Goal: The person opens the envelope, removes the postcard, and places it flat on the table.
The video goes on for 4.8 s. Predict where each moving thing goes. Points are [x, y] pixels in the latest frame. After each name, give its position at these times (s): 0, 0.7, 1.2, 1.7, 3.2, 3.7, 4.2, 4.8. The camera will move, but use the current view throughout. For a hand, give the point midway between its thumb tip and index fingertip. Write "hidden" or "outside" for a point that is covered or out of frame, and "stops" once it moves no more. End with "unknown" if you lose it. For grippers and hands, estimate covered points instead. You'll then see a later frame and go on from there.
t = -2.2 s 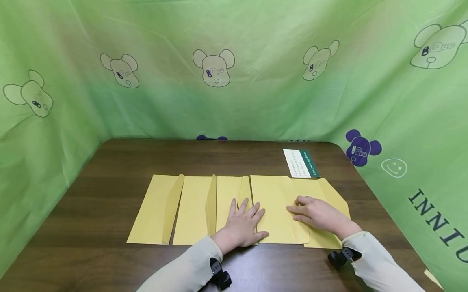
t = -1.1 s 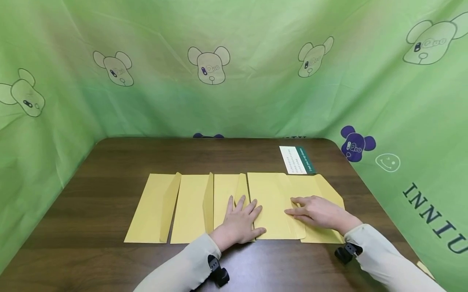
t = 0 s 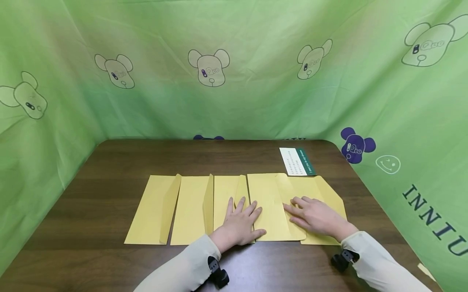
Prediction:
right hand: [299, 213] [297, 215] [297, 214] [297, 212] [296, 194] [295, 194] [295, 200] [297, 202]

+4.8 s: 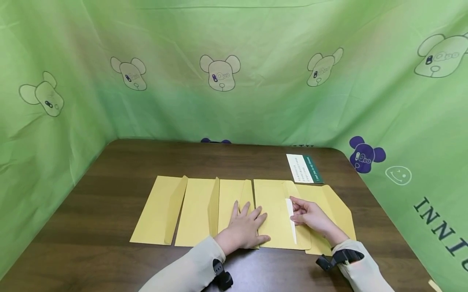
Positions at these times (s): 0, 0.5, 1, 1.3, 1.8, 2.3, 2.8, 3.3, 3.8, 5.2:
white TIME WILL TELL postcard: [291, 217] [291, 218] [292, 218] [292, 218] [293, 218] [295, 218] [298, 216] [299, 216] [301, 216] [308, 214]
right hand: [303, 208] [303, 207] [303, 206] [303, 205] [304, 205] [308, 203] [313, 202] [315, 202] [319, 202] [330, 201]

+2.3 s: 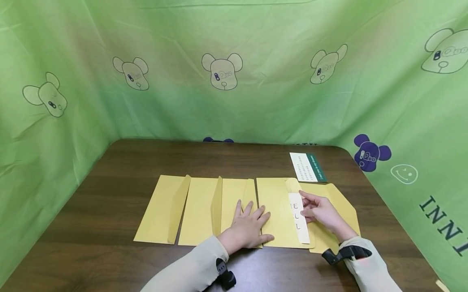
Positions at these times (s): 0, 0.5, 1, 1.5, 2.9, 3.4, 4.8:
white TIME WILL TELL postcard: [298, 217] [301, 216] [302, 215] [305, 215] [311, 213] [314, 211] [303, 188]
right hand: [311, 202] [317, 201] [319, 201] [322, 201] [334, 200] [337, 198] [327, 175]

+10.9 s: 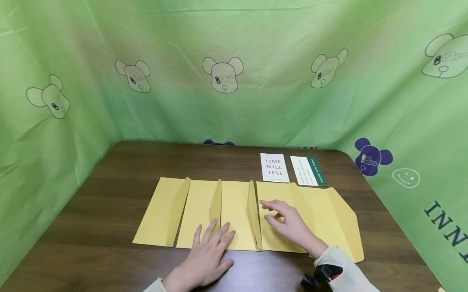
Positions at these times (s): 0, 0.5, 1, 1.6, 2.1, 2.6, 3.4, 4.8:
right hand: [275, 209] [263, 220] [261, 228] [270, 226] [275, 227] [275, 229] stops

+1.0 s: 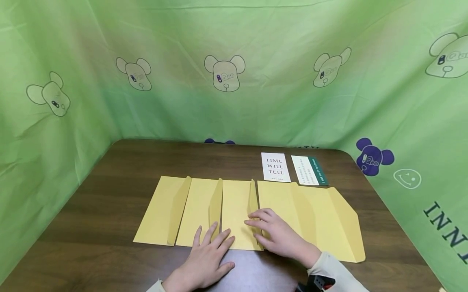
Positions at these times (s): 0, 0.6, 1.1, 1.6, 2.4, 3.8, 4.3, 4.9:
right hand: [262, 228] [271, 226] [276, 227] [276, 229] stops

